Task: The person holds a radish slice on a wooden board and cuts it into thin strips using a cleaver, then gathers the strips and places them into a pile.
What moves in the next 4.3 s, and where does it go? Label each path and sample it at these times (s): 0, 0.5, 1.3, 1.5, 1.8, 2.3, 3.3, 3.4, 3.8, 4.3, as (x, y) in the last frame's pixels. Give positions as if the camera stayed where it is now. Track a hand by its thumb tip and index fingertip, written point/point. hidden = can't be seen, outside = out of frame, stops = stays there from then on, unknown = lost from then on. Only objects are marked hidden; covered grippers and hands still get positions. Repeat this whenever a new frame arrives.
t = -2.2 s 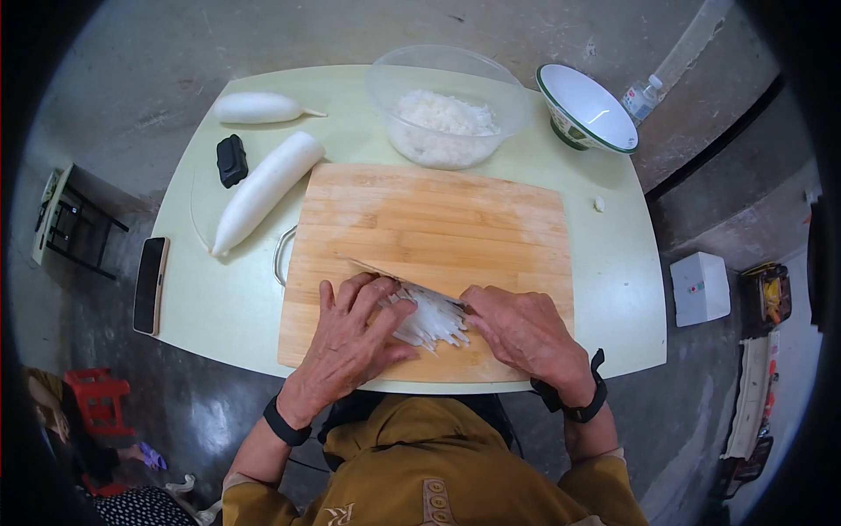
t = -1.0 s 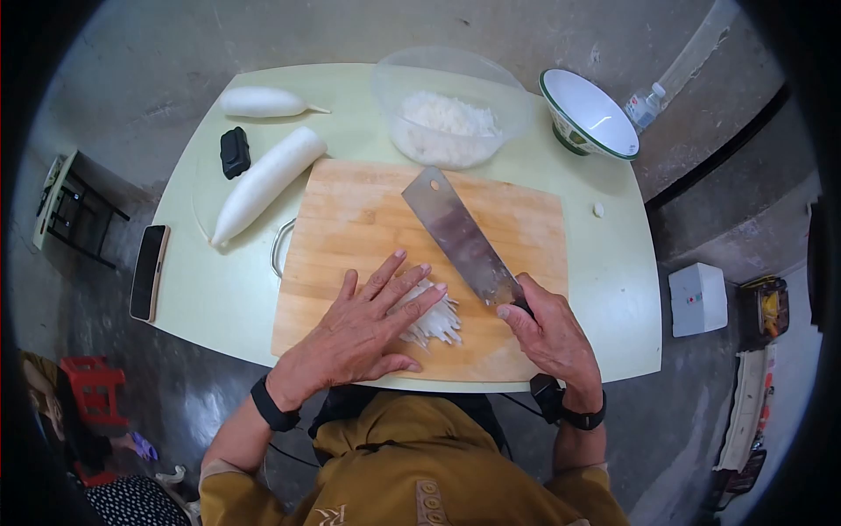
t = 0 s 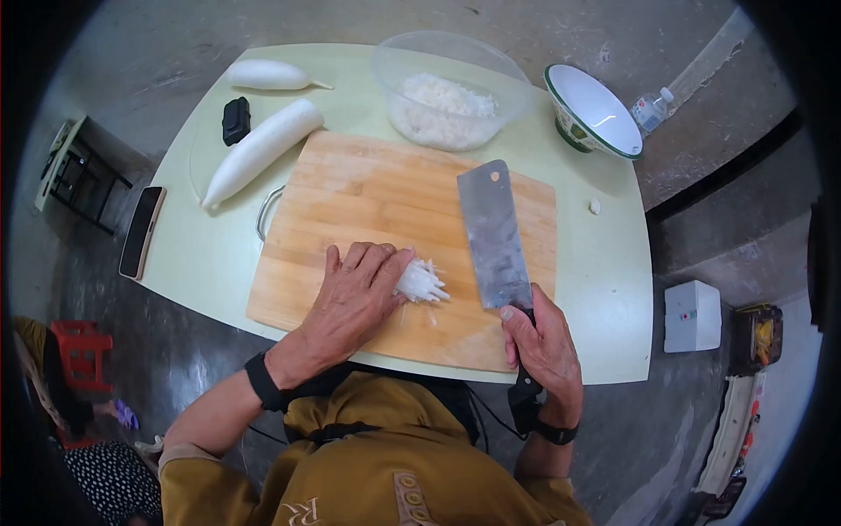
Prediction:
steel cleaver: (497, 250) (487, 254) (486, 254) (479, 254) (460, 253) (421, 225) (388, 216) (373, 232) (442, 220) (422, 233)
left hand: (393, 307)/(410, 254) (407, 318)/(441, 254) (428, 301)/(435, 260) (415, 320)/(429, 252) (394, 320)/(412, 245) (395, 305)/(397, 241) (393, 326)/(399, 273) (396, 325)/(399, 269) (408, 325)/(418, 249) (401, 306)/(416, 253)
right hand: (502, 305)/(506, 310) (493, 314)/(502, 318) (491, 316)/(501, 317) (486, 318)/(500, 319) (465, 321)/(481, 321) (437, 293)/(453, 290) (434, 266)/(444, 254) (432, 265)/(439, 251) (475, 276)/(483, 270) (459, 291)/(470, 283)

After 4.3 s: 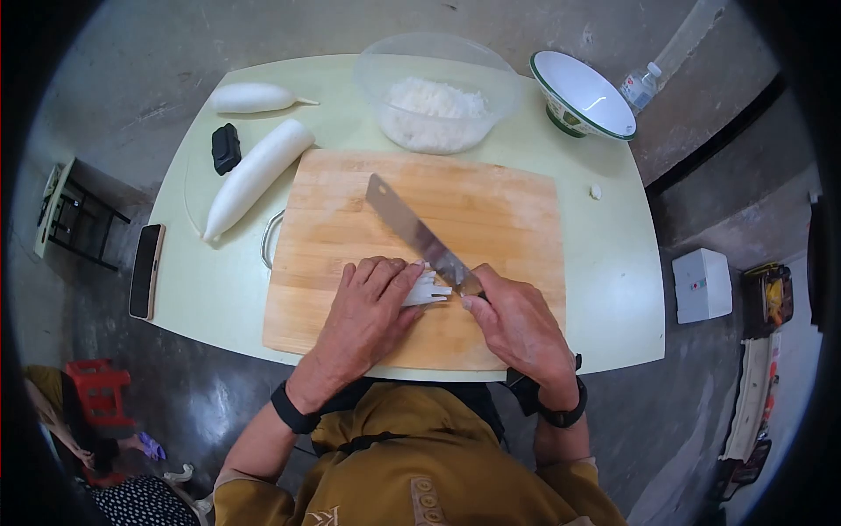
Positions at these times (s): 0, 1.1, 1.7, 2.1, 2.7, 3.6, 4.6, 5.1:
steel cleaver: (428, 245) (454, 240) (452, 253) (448, 253) (426, 280) (428, 255) (427, 257) (421, 283)
left hand: (415, 318)/(424, 266) (426, 323)/(416, 262) (424, 309)/(417, 253) (422, 298)/(417, 276) (418, 294)/(420, 273) (417, 290)/(415, 277) (414, 286)/(412, 277) (408, 296)/(413, 277)
right hand: (471, 299)/(482, 289) (465, 310)/(478, 303) (475, 317)/(486, 309) (475, 328)/(477, 302) (472, 351)/(471, 324) (463, 337)/(470, 322) (463, 338)/(471, 324) (465, 356)/(474, 344)

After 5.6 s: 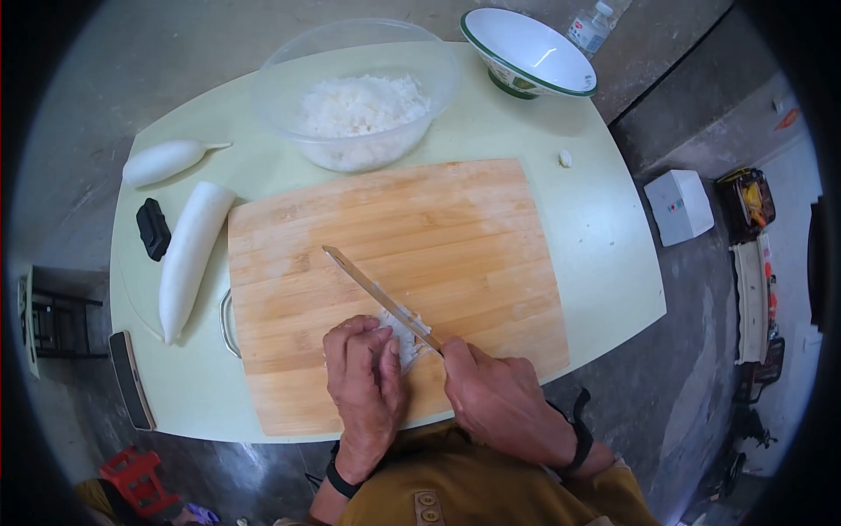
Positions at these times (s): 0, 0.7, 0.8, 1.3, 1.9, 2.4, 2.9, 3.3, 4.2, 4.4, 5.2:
steel cleaver: (389, 304) (373, 316) (369, 306) (397, 343) (384, 313) (390, 301) (393, 331) (392, 339) (392, 344) stops
bunch of white radish strips: (396, 339) (389, 341) (389, 340) (391, 348) (396, 341) (394, 337) (396, 346) (392, 349) (389, 357) stops
right hand: (452, 383)/(455, 366) (445, 392)/(446, 371) (439, 382)/(440, 360) (468, 410)/(470, 396) (454, 396)/(456, 374) (444, 388)/(452, 366) (465, 402)/(468, 386) (463, 410)/(462, 389) (464, 411)/(465, 397) (464, 413)/(463, 395) (467, 414)/(468, 400)

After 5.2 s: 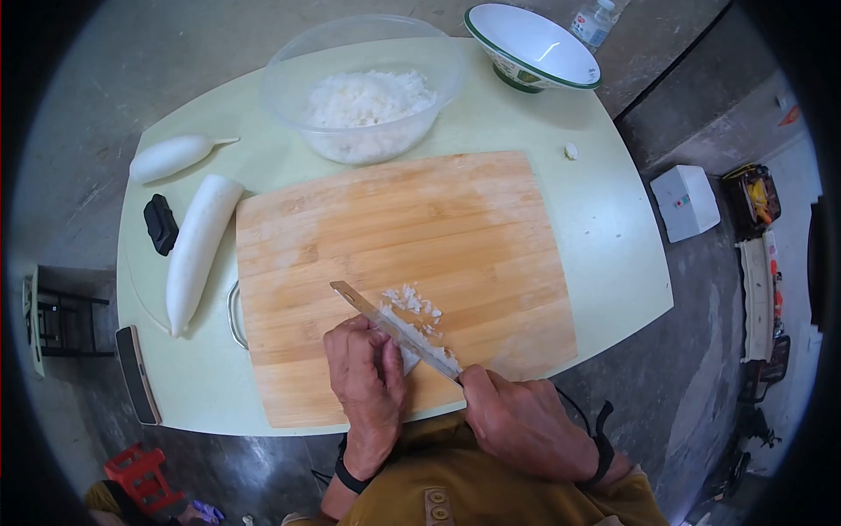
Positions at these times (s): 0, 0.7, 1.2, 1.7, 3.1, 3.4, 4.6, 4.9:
steel cleaver: (402, 335) (384, 305) (411, 320) (389, 309) (395, 301) (384, 332) (385, 303) (379, 286)
left hand: (387, 343)/(381, 335) (400, 351)/(386, 336) (407, 353)/(393, 337) (401, 352)/(395, 344) (397, 351)/(385, 339) (392, 350)/(386, 339) (391, 354)/(380, 341) (391, 347)/(378, 336)
right hand: (476, 404)/(477, 390) (442, 375)/(446, 354) (469, 399)/(478, 383) (449, 387)/(454, 366) (453, 375)/(459, 357) (458, 392)/(461, 377) (449, 373)/(451, 345) (441, 357)/(446, 334)

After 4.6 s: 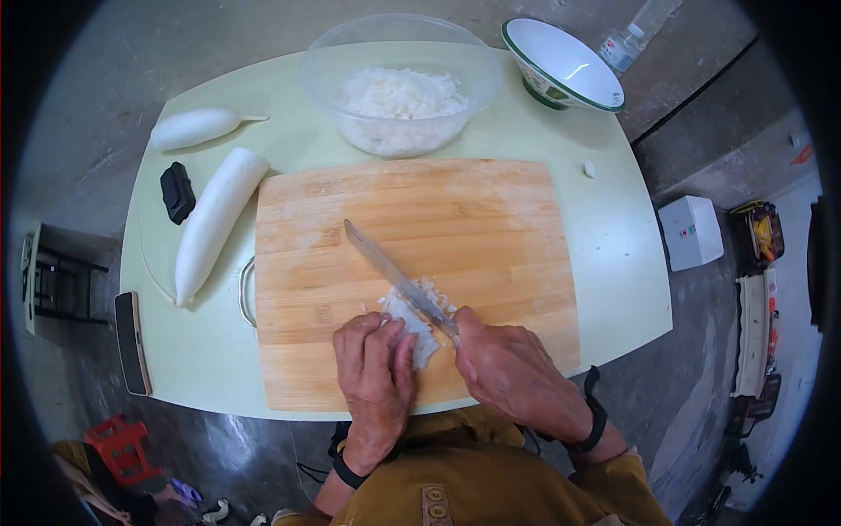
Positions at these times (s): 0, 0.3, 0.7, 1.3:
steel cleaver: (406, 285) (402, 267) (392, 303) (397, 281)
right hand: (461, 361)/(466, 332) (456, 343)/(464, 321) (467, 370)/(468, 345) (457, 345)/(464, 329)

